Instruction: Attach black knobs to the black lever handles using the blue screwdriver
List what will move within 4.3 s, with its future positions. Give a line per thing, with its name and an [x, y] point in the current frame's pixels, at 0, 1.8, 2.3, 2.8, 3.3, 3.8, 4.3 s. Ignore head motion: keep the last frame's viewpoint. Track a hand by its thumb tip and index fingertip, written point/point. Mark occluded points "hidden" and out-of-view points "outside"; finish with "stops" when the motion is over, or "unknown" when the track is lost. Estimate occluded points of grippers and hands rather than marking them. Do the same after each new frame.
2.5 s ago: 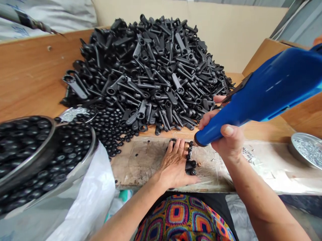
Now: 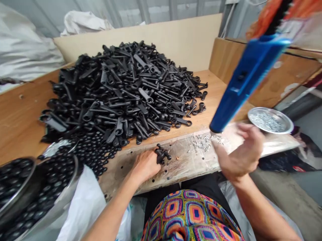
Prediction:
small spiral notebook: hidden hidden [306, 151] [321, 164] [166, 182] [146, 179] [153, 177]
small clear plastic bag with paper: hidden hidden [303, 152] [311, 166] [170, 185] [152, 181] [158, 175]
yellow rubber band: hidden hidden hidden outside [169, 182] [152, 169] [170, 163]
right hand: [210, 148]/[235, 129] [182, 225]/[172, 211] [311, 156]/[311, 158] outside [191, 172]/[179, 174] [159, 175]/[155, 169] [175, 159]/[174, 154]

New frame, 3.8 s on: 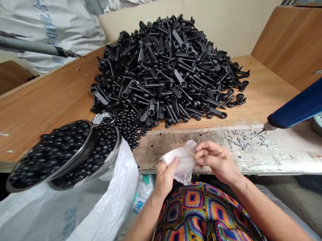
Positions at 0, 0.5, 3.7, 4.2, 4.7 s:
small spiral notebook: [179, 161] [189, 161] [173, 140] [181, 122] [179, 120]
small clear plastic bag with paper: [181, 164] [190, 160] [172, 142] stops
yellow rubber band: [191, 153] [210, 150] [200, 144] stops
left hand: [179, 159]/[182, 154] [184, 167]/[186, 164] [163, 138]/[162, 131] [158, 104]/[182, 99] [162, 104]/[183, 107]
right hand: [198, 160]/[195, 153] [217, 148]/[218, 143] unknown

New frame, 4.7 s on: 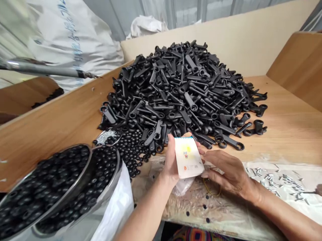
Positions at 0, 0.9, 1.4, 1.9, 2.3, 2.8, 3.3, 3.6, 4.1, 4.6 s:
small spiral notebook: [188, 157] [197, 167] [201, 166] [204, 168] [223, 162] [202, 149] [197, 147] [196, 147] [196, 148] [194, 149]
left hand: [170, 135]/[193, 139] [191, 142]/[199, 144] [203, 150]/[205, 158] [206, 154]/[210, 166] [207, 172]/[211, 148] [196, 150]/[195, 162] [192, 147]/[191, 156] [192, 147]/[192, 152] [191, 147]/[191, 150] [190, 145]/[191, 144]
right hand: [206, 175]/[201, 158] [219, 182]/[211, 168] [233, 157]/[227, 160] [218, 166]/[210, 156] [222, 152]/[215, 144] [216, 149]/[208, 142] [213, 156]/[206, 142] [212, 158]/[205, 143] [210, 161]/[205, 144] [209, 166]/[204, 146]

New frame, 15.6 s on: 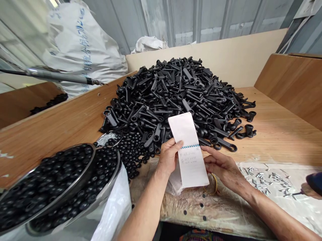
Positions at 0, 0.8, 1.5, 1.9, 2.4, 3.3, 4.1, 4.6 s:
small spiral notebook: [189, 148] [188, 148] [220, 218] outside outside outside outside [231, 240]
small clear plastic bag with paper: [175, 183] [175, 183] [175, 183] [178, 178] [176, 176] [195, 220] [181, 196] [170, 187]
right hand: [206, 166]/[199, 149] [208, 167]/[202, 146] [229, 223]/[222, 186] outside outside outside outside outside/[237, 217]

